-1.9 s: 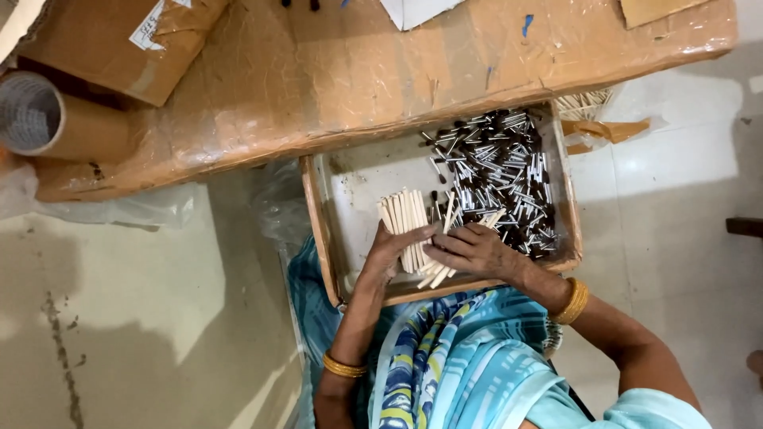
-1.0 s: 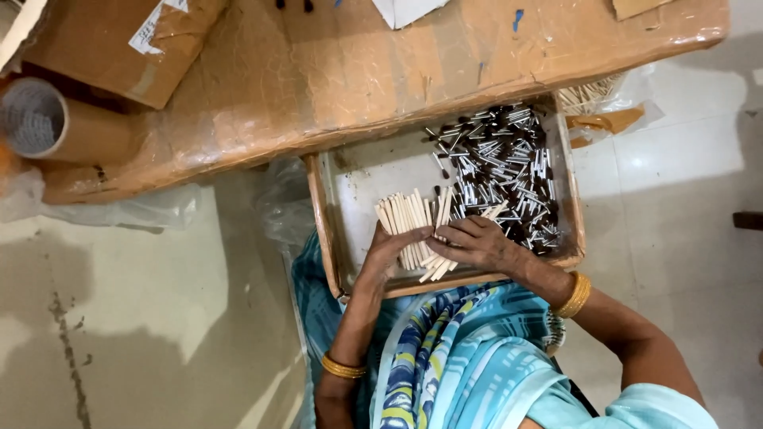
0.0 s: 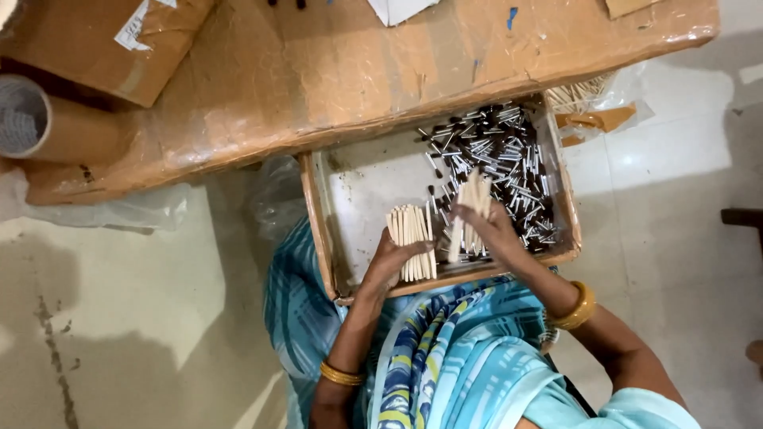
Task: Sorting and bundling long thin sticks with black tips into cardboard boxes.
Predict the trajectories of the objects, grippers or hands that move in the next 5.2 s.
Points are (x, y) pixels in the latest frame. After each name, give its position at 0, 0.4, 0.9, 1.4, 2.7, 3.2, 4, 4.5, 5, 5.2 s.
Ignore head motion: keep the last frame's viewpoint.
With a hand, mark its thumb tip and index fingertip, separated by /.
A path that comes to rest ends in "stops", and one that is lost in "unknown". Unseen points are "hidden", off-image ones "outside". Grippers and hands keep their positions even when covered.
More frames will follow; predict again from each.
bundle of wooden sticks: (412, 241) (414, 236) (408, 240) (408, 241) (419, 246) (413, 239) (401, 247) stops
bundle of wooden sticks: (471, 214) (457, 272) (458, 261) (457, 262) (462, 220) (453, 273) (451, 262) stops
left hand: (432, 244)/(419, 216) (432, 240)/(430, 225) (425, 242)/(423, 227) (425, 241)/(422, 226) (440, 248)/(428, 223) (427, 241)/(428, 231) (412, 254)/(414, 236) (416, 255)/(423, 226) (410, 257)/(415, 233) (405, 257)/(412, 241)
right hand: (456, 213)/(455, 220) (458, 264)/(433, 253) (460, 265)/(437, 250) (454, 260)/(431, 251) (446, 221)/(449, 221) (449, 267)/(434, 257) (451, 265)/(423, 256) (450, 261)/(430, 255) (449, 261)/(426, 252) (453, 264)/(431, 259)

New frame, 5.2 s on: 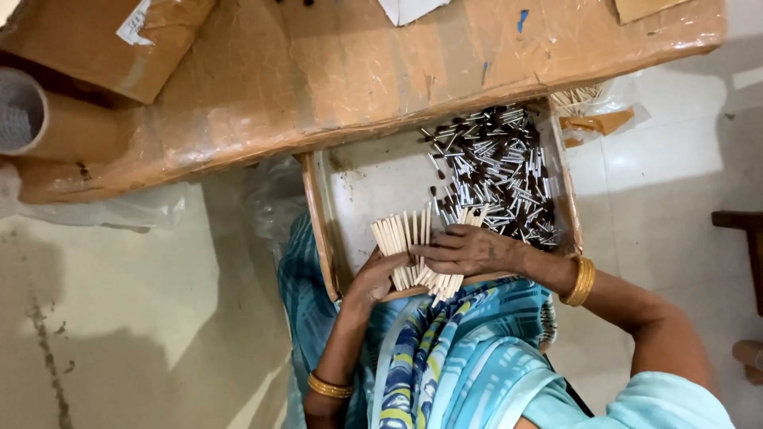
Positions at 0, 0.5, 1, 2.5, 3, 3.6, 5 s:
bundle of wooden sticks: (451, 262) (448, 257) (472, 237) (447, 231) (453, 260) (444, 266) (453, 233)
left hand: (407, 257)/(413, 240) (412, 256)/(414, 236) (411, 252)/(415, 217) (418, 254)/(414, 226) (421, 252)/(435, 234) (417, 263)/(428, 231) (429, 255)/(424, 229)
right hand: (455, 264)/(434, 259) (448, 261)/(429, 255) (459, 249)/(462, 221) (431, 240)/(435, 212) (450, 269)/(446, 225) (457, 275)/(425, 258) (438, 247)/(441, 223)

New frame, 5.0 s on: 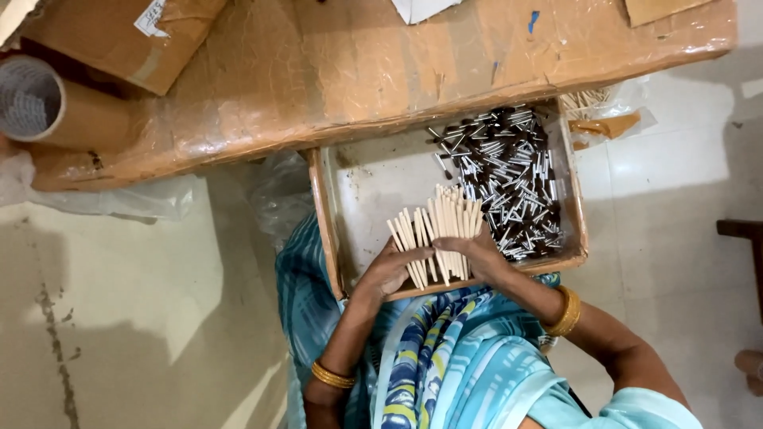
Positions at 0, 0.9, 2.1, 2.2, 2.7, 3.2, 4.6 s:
bundle of wooden sticks: (412, 247) (408, 247) (412, 252) (412, 252) (397, 250) hidden hidden
bundle of wooden sticks: (454, 231) (463, 224) (456, 239) (448, 263) (463, 225) (435, 267) (447, 66)
left hand: (430, 253)/(425, 227) (418, 255)/(432, 223) (421, 261)/(430, 231) (422, 256)/(431, 230) (419, 251)/(429, 223) (430, 210)/(444, 191) (501, 102)/outside
right hand: (439, 245)/(443, 221) (443, 238)/(454, 214) (444, 264)/(448, 214) (441, 274)/(433, 234) (429, 247)/(435, 216) (436, 250)/(422, 230) (428, 124)/(402, 66)

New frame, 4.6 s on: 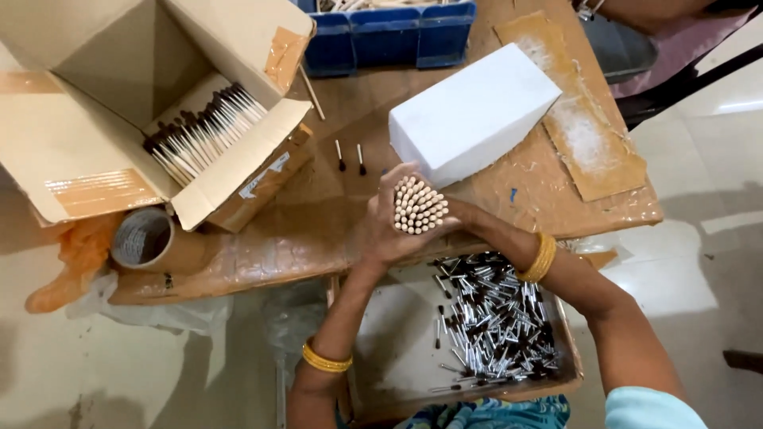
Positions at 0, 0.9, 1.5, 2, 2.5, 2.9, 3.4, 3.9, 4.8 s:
bundle of wooden sticks: (418, 205) (524, 187) (547, 138) (481, 103) (478, 109) (482, 109) (578, 90) (600, 110) (390, 346)
white cardboard box: (475, 116) (475, 116) (383, 71) (348, 76) (362, 78) (377, 76) (456, 83) (474, 107) (470, 174)
left hand: (454, 230)/(415, 168) (453, 176)/(392, 103) (353, 139)/(333, 121) (307, 146)/(316, 134) (315, 143)/(320, 136) (332, 140)/(332, 133) (414, 153)/(383, 116) (442, 180)/(422, 123) (405, 345)/(408, 336)
right hand: (409, 244)/(389, 203) (498, 182)/(509, 173) (537, 113)/(549, 114) (458, 88)/(471, 85) (452, 99)/(464, 95) (459, 92)/(469, 92) (566, 64)/(580, 60) (568, 104)/(585, 101) (415, 403)/(401, 378)

